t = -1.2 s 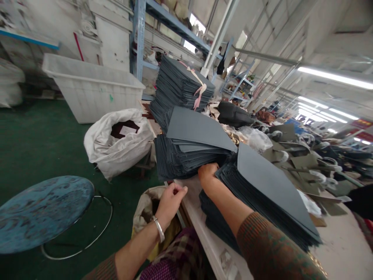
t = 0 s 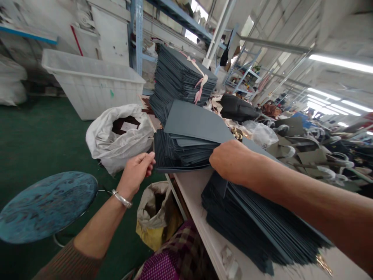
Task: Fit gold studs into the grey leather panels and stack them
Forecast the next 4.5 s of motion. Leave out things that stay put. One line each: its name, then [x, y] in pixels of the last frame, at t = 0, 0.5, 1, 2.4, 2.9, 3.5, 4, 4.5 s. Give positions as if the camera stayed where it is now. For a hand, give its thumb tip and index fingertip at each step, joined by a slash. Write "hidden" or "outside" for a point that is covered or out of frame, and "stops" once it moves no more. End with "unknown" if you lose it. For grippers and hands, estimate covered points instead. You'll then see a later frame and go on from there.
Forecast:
loose stack of grey leather panels: [189, 136] [189, 136] [189, 136] [189, 136] [189, 136] [199, 138] [198, 131] [195, 129]
thin bunch of grey leather panels: [186, 167] [209, 197] [245, 246] [288, 188] [264, 163] stops
left hand: [156, 154]/[153, 164] [165, 172]/[177, 181] [197, 194]/[224, 223] [281, 168]/[279, 151] [152, 162]/[141, 158] [168, 152]/[157, 147] [175, 154]/[167, 149] [182, 151]/[169, 144]

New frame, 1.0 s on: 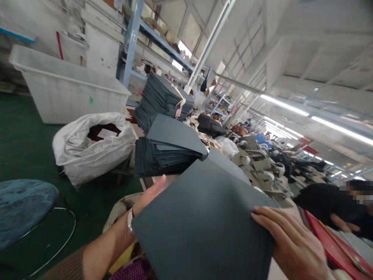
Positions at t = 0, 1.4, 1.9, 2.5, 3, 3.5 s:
loose stack of grey leather panels: [169, 146] [169, 146] [169, 146] [175, 145] [175, 140] [173, 138]
thin bunch of grey leather panels: [204, 226] [234, 180] [220, 164] stops
left hand: [167, 176]/[185, 196] [219, 159]/[220, 150] [133, 161]/[123, 160] [149, 154]/[139, 151] [154, 158]/[148, 154] [161, 155]/[150, 150]

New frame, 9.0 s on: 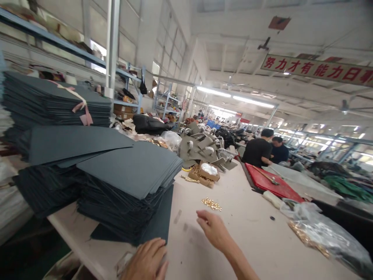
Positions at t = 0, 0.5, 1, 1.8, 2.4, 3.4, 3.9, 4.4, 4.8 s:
handful of gold studs: [189, 180] [194, 177] [189, 188] [179, 224] [192, 231] hidden hidden outside outside
grey leather panel: hidden hidden hidden hidden hidden [137, 164] [146, 169] [180, 218] [210, 260]
right hand: [199, 219]/[195, 216] [190, 180]/[191, 178] [185, 177]/[185, 178] [182, 220]/[177, 224] [193, 212]/[188, 220] [148, 203]/[150, 173] [181, 194]/[173, 185] unknown

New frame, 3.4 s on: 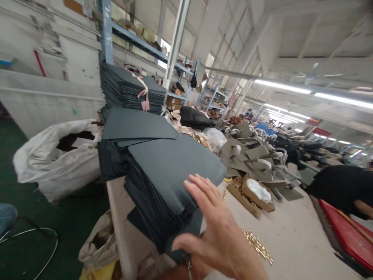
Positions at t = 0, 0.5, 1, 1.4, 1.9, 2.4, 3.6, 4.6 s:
grey leather panel: [178, 165] [186, 175] [219, 264] outside outside outside outside outside
right hand: [181, 224]/[190, 183] [234, 244]/[223, 220] unknown

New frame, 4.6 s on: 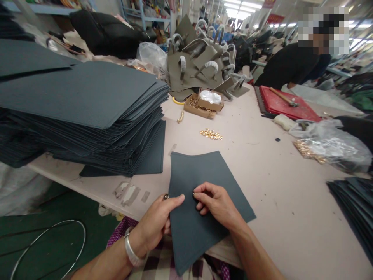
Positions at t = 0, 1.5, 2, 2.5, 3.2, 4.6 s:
handful of gold studs: [166, 198] [184, 214] hidden hidden [187, 218] [185, 223]
grey leather panel: [207, 204] [201, 174] [194, 179] [189, 182] [187, 179] [189, 184]
gold stud: [195, 194] hidden hidden hidden hidden [192, 186]
left hand: [188, 196]/[180, 210] [172, 206]/[197, 187] unknown

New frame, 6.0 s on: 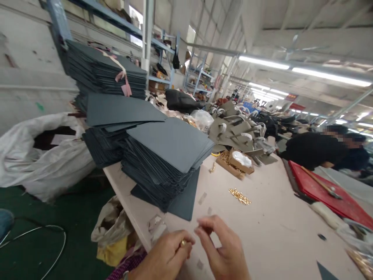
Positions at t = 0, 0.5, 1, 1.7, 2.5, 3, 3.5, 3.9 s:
handful of gold studs: [183, 243] [162, 219] hidden hidden hidden hidden hidden hidden
grey leather panel: [172, 142] [172, 151] [218, 276] outside [241, 262] [229, 258] [229, 252] [233, 260]
gold stud: hidden hidden hidden outside hidden hidden hidden [215, 244]
left hand: [191, 245]/[194, 253] [173, 215]/[182, 208] [197, 251]/[199, 253] outside [205, 262]/[226, 248] [191, 268]/[213, 252] [192, 266]/[214, 253] [205, 275]/[218, 256]
right hand: [202, 228]/[198, 228] [192, 195]/[185, 194] unknown

